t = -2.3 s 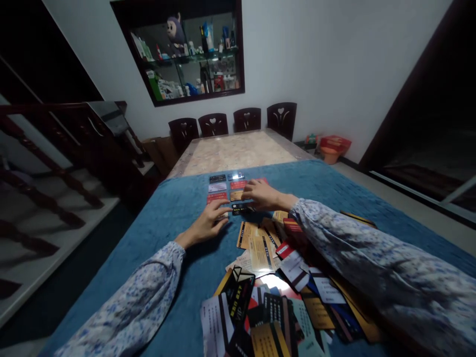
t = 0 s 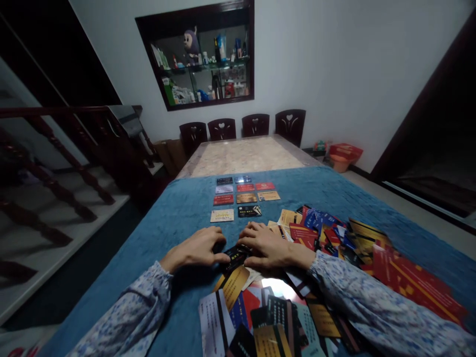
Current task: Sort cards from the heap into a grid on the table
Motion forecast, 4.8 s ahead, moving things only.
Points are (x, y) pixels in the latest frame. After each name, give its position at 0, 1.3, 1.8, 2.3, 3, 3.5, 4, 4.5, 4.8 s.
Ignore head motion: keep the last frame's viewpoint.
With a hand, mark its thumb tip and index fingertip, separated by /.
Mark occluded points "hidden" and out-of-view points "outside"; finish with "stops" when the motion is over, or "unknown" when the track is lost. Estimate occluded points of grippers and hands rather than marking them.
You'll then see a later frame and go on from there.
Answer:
black card with yellow lettering: (235, 258) (232, 249) (235, 242) (238, 237) (245, 208) stops
left hand: (230, 259)/(227, 249) (226, 261)/(228, 246) (228, 254)/(231, 238) (231, 249)/(235, 231) (238, 219)/(243, 205) (240, 219)/(243, 208) stops
right hand: (244, 266)/(237, 248) (243, 259)/(236, 240) (248, 252)/(242, 233) (252, 246)/(246, 230) (257, 216)/(250, 204) (258, 216)/(254, 208) stops

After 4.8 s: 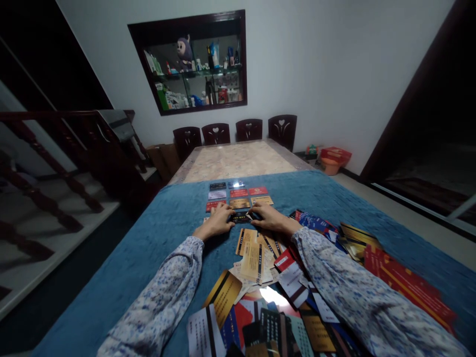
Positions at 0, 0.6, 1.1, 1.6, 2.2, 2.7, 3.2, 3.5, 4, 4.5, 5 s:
pale yellow card with a dark stripe: (251, 259) (251, 259) (250, 260) (248, 255) (249, 252) (248, 249) (244, 240) (243, 237) (243, 235) (243, 233) (245, 228)
left hand: (233, 224)/(237, 216) (253, 256)/(244, 236) (249, 262)/(244, 243) (246, 257)/(241, 259) (248, 264)/(240, 261) (242, 256)/(235, 266) (235, 244)/(231, 256) (230, 242)/(232, 251) (231, 238)/(236, 241) (231, 235)/(236, 239) (232, 230)/(237, 233)
right hand: (251, 223)/(248, 216) (254, 235)/(249, 236) (261, 255)/(250, 252) (256, 257)/(254, 248) (260, 255)/(250, 251) (254, 249)/(250, 250) (253, 238)/(250, 240) (254, 236)/(251, 236) (256, 235)/(248, 231) (256, 235)/(247, 227) (258, 229)/(251, 221)

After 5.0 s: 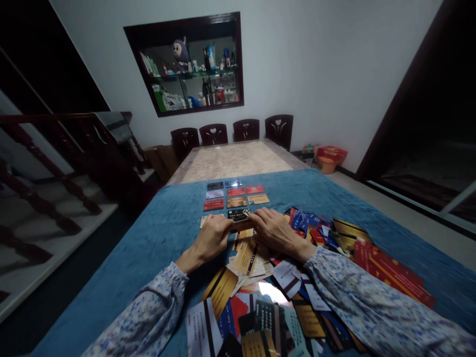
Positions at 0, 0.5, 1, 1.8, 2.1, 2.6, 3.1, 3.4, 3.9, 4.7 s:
pale yellow card with a dark stripe: (242, 225) (245, 221) (257, 209) (264, 192) (262, 191) (261, 193) (261, 193) (262, 193) (264, 193) (274, 192)
left hand: (228, 227)/(234, 231) (229, 222)/(237, 217) (241, 218)/(245, 208) (250, 204)/(253, 192) (251, 203)/(251, 197) (252, 204)/(250, 202) (252, 204)/(249, 202) (252, 204)/(250, 202) (251, 203)/(251, 201) (259, 201)/(264, 200)
right hand: (254, 226)/(247, 219) (258, 222)/(248, 215) (266, 212)/(257, 207) (271, 199)/(262, 191) (269, 199)/(265, 197) (267, 200)/(264, 199) (268, 201)/(265, 200) (266, 202)/(266, 201) (270, 201)/(266, 200) (304, 205)/(296, 203)

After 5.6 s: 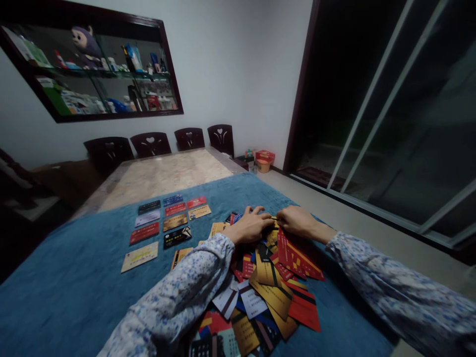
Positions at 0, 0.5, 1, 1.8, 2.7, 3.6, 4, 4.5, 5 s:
shiny gold card: (274, 222) (261, 222) (259, 224) (245, 225) (241, 224) (231, 223) (226, 227) (224, 231) (221, 227)
left hand: (259, 231)/(275, 225) (252, 229)/(259, 227) (250, 229)/(253, 228) (232, 229)/(237, 234) (223, 229)/(233, 229) (227, 226)/(231, 224) (220, 231)/(224, 232) (212, 236)/(217, 235) (207, 231)/(212, 229)
right hand: (280, 221)/(279, 223) (267, 223)/(263, 224) unknown

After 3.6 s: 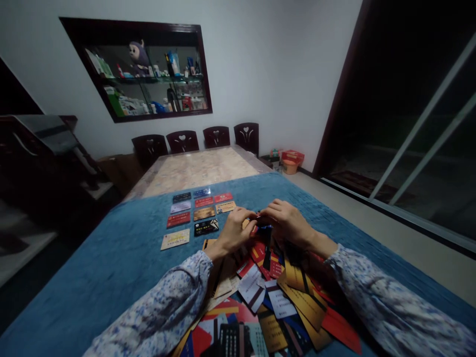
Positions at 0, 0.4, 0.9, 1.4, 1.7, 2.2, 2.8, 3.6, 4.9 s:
shiny gold card: (258, 219) (253, 222) (249, 226) (247, 222) (247, 222) (247, 221) (249, 219) (236, 216) (205, 212)
left hand: (255, 222)/(259, 220) (247, 225)/(251, 227) (238, 229)/(243, 229) (234, 224)/(238, 223) (234, 223)/(238, 223) (234, 224)/(238, 221) (237, 229)/(242, 215) (224, 227)/(229, 211) (197, 221)/(199, 216)
right hand: (262, 217)/(261, 218) (256, 221)/(254, 222) (261, 220)/(256, 221) (261, 222)/(254, 215) (261, 221)/(254, 216) (261, 222)/(253, 216) (261, 222)/(253, 214) (247, 222)/(240, 211) (215, 217)/(213, 212)

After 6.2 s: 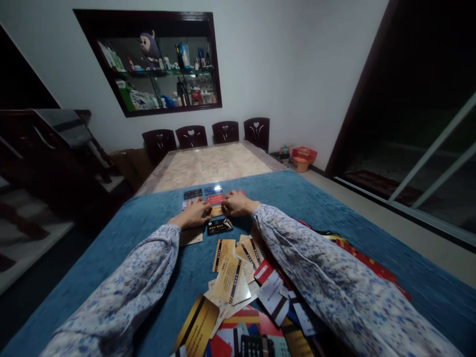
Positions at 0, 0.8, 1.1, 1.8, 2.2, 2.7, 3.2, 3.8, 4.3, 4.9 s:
blue card: hidden hidden hidden (291, 230) (281, 233) (274, 237) (271, 237) (260, 237) (257, 233) (258, 231)
left hand: (210, 218)/(210, 216) (234, 217)/(242, 209) (268, 234)/(276, 220) (280, 234)/(298, 225) (264, 235)/(278, 225) (253, 245)/(268, 233) (262, 244)/(266, 236) (249, 244)/(252, 243) (243, 238)/(249, 240) (241, 232)/(250, 233)
right hand: (227, 212)/(224, 209) (295, 214)/(289, 209) (311, 223)/(305, 219) (300, 231)/(296, 229) (291, 231)/(287, 226) (281, 237)/(275, 230) (278, 240)/(271, 232) (271, 247)/(267, 238) (269, 234)/(263, 234) (272, 230)/(269, 233)

